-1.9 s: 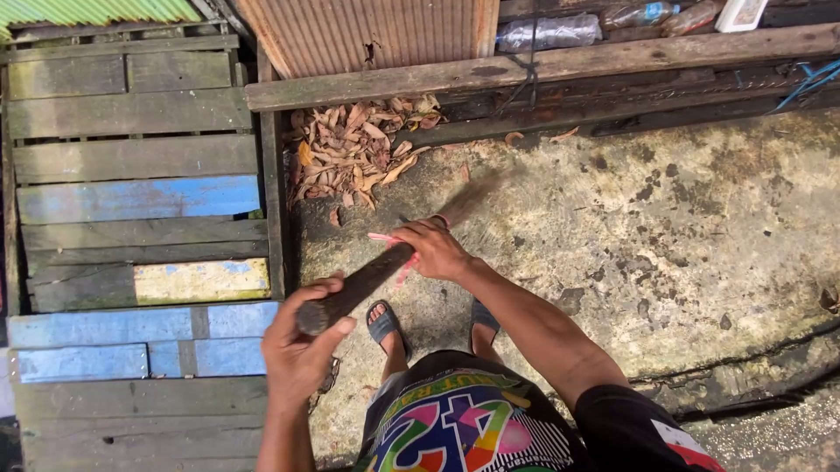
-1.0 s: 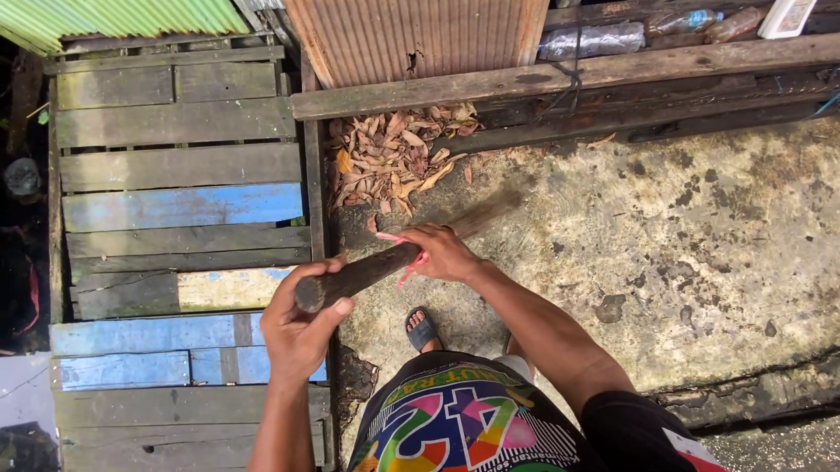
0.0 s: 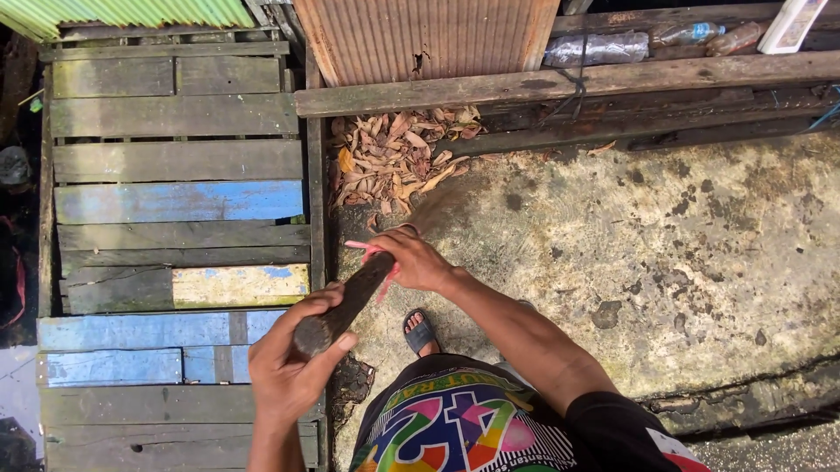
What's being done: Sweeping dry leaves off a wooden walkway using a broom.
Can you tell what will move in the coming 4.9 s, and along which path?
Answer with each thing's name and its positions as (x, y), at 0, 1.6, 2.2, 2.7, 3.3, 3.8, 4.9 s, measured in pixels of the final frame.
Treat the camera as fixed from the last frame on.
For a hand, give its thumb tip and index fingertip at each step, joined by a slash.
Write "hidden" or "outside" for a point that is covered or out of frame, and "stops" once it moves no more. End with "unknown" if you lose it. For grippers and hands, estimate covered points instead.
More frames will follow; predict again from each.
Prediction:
wooden-handled broom with pink tie: (381, 265) (600, 285) (600, 230) (599, 274) (580, 241) (577, 277) (609, 277)
right hand: (372, 270)/(366, 258) (623, 277)/(601, 258) (553, 239)/(554, 215) (563, 272)/(554, 256) (545, 251)/(535, 231) (655, 272)/(624, 242) (613, 274)/(615, 245)

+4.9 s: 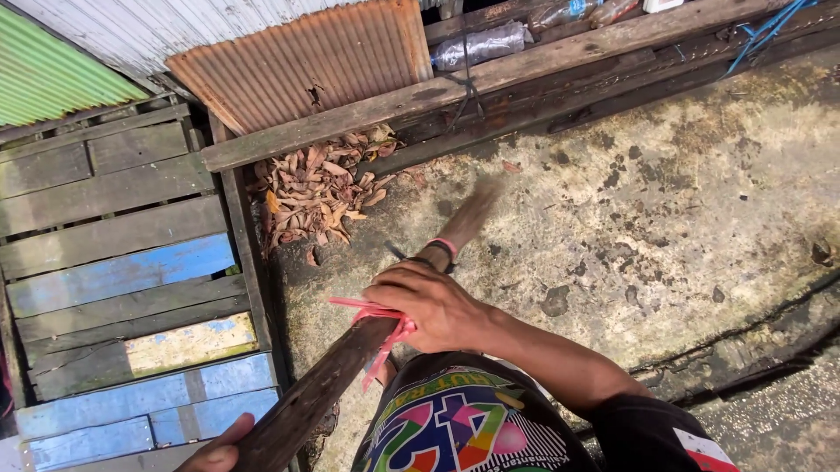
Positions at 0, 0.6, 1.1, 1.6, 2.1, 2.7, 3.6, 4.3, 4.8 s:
wooden-handled broom with pink tie: (374, 328) (410, 277) (401, 318) (313, 324) (273, 334) (148, 368) (225, 355) (200, 382) (101, 364)
pile of dry brown leaves: (315, 187) (315, 187) (315, 187) (315, 187) (315, 187) (315, 187) (294, 203) (293, 207) (271, 200)
right hand: (389, 320)/(370, 297) (411, 288)/(395, 271) (419, 303)/(396, 282) (328, 317)/(319, 303) (318, 318)/(296, 305) (219, 343)/(181, 335) (255, 350)/(236, 344) (256, 356)/(216, 352) (157, 345)/(130, 344)

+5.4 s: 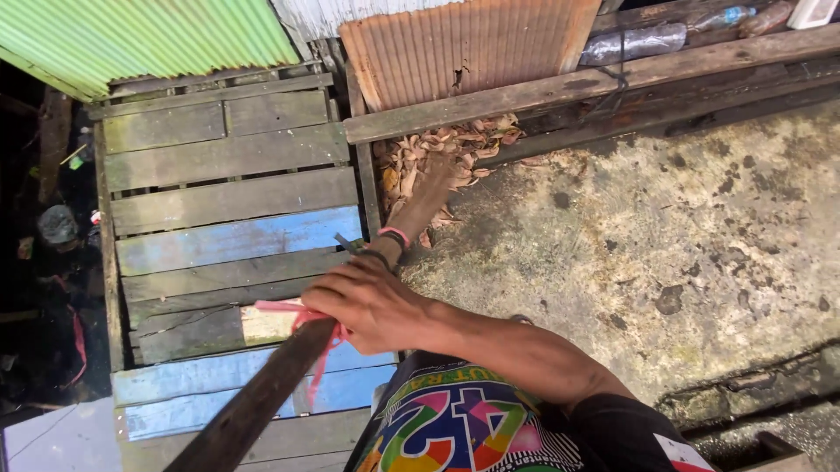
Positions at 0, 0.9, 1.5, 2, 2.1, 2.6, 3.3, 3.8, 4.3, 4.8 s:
wooden-handled broom with pink tie: (316, 332) (431, 330) (630, 240) (550, 260) (536, 273) (575, 279) (452, 276) (512, 269) (454, 276) (422, 317)
pile of dry brown leaves: (429, 168) (451, 165) (460, 166) (460, 166) (460, 166) (460, 166) (475, 171) (535, 189) (521, 182) (541, 188)
left hand: (150, 456)/(157, 400) (534, 246)/(539, 249) (622, 295)/(607, 267) (573, 343)/(549, 302) (553, 376)/(525, 330) (529, 394)/(508, 340) (439, 365)/(411, 330) (484, 358)/(457, 310) (445, 347)/(423, 318) outside
right hand: (345, 313)/(305, 304) (464, 315)/(441, 305) (614, 243)/(599, 224) (527, 268)/(508, 260) (518, 276)/(496, 265) (564, 274)/(542, 257) (446, 280)/(426, 258) (497, 278)/(485, 244) (444, 282)/(430, 258) (427, 305)/(402, 288)

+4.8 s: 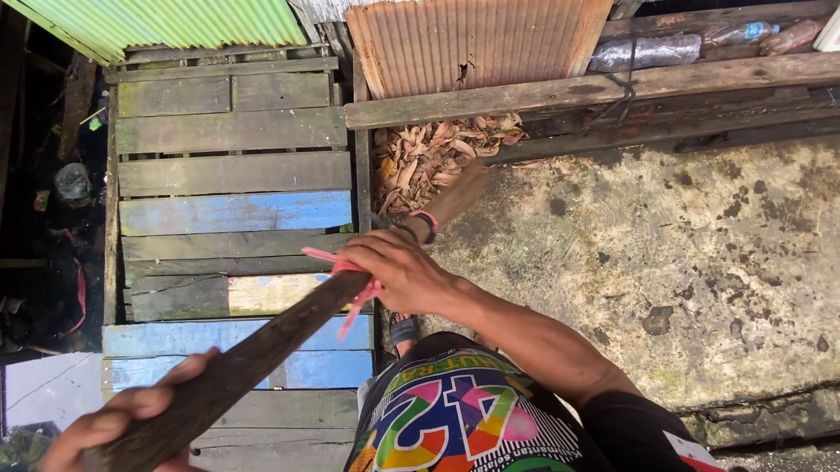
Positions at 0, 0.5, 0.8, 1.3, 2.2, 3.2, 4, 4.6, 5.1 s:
wooden-handled broom with pink tie: (346, 285) (342, 246) (294, 247) (327, 276) (292, 303) (350, 285) (326, 231) (298, 266) (263, 234)
pile of dry brown leaves: (433, 157) (399, 149) (373, 150) (356, 152) (359, 153) (448, 126) (419, 117) (375, 125) (346, 142)
left hand: (168, 458)/(136, 415) (310, 348)/(292, 317) (242, 389)/(203, 352) (227, 409)/(192, 359) unknown
right hand: (369, 280)/(341, 259) (346, 247)/(338, 225) (307, 247)/(289, 226) (368, 274)/(332, 252) (329, 287)/(300, 267) (382, 271)/(358, 248) (338, 238)/(327, 214) (313, 273)/(306, 251) (294, 227)/(272, 211)

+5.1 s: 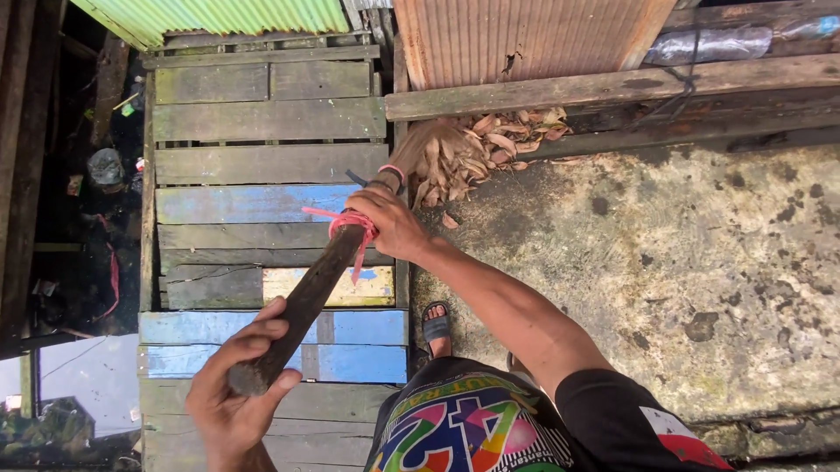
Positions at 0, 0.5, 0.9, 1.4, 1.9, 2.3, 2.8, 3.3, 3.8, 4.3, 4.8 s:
wooden-handled broom with pink tie: (348, 240) (378, 286) (374, 257) (441, 246) (349, 257) (407, 262) (401, 238) (469, 251) (510, 219) (488, 233) (584, 268)
pile of dry brown leaves: (472, 147) (482, 160) (497, 169) (498, 160) (499, 162) (490, 154) (499, 149) (543, 147) (588, 131) (631, 122) (701, 122)
left hand: (295, 384)/(265, 354) (306, 410)/(280, 362) (309, 406)/(275, 361) (367, 322)/(349, 286) (263, 383)/(229, 336) (276, 394)/(243, 338) (354, 302)/(334, 269) (377, 408)/(333, 351) (498, 307)/(478, 267) (473, 353)/(430, 306) (490, 425)/(501, 360)
right hand: (365, 230)/(346, 213) (398, 282)/(376, 265) (389, 242)/(372, 226) (459, 247)/(443, 217) (363, 253)/(353, 236) (433, 265)/(411, 237) (403, 246)/(393, 220) (479, 247)/(460, 216) (495, 219)/(486, 204) (475, 229)/(464, 217) (554, 272)/(556, 230)

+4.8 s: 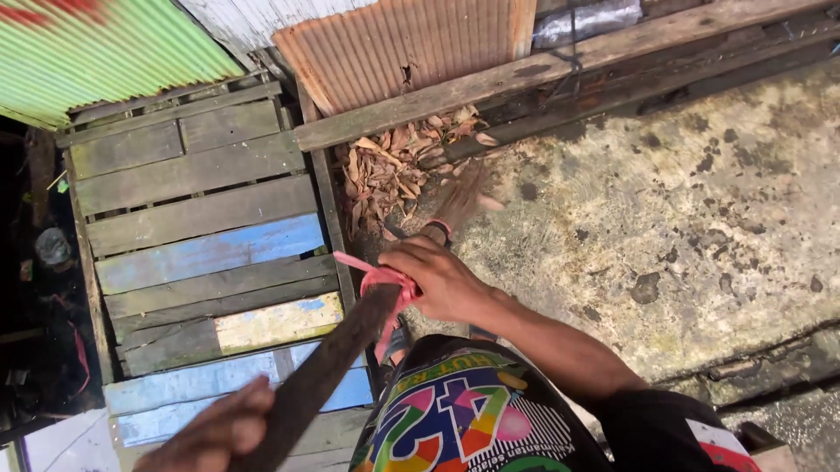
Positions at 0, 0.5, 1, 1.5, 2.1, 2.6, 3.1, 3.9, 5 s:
wooden-handled broom with pink tie: (381, 298) (398, 277) (348, 339) (382, 307) (342, 331) (322, 314) (296, 346) (287, 336) (403, 291)
pile of dry brown leaves: (398, 167) (394, 180) (373, 213) (376, 213) (356, 221) (354, 196) (351, 197) (356, 199) (408, 180)
left hand: outside/(239, 420) (343, 351)/(329, 316) outside/(143, 451) (319, 384)/(303, 352) outside/(178, 428) (246, 406)/(225, 372) outside outside/(114, 460) (359, 383)/(335, 343)
right hand: (398, 293)/(383, 257) (402, 272)/(395, 252) (385, 327)/(365, 296) (394, 301)/(385, 275) (379, 317)/(358, 290) (346, 300)/(326, 291) (335, 333)/(318, 310) (324, 326)/(299, 306) (418, 282)/(393, 266)

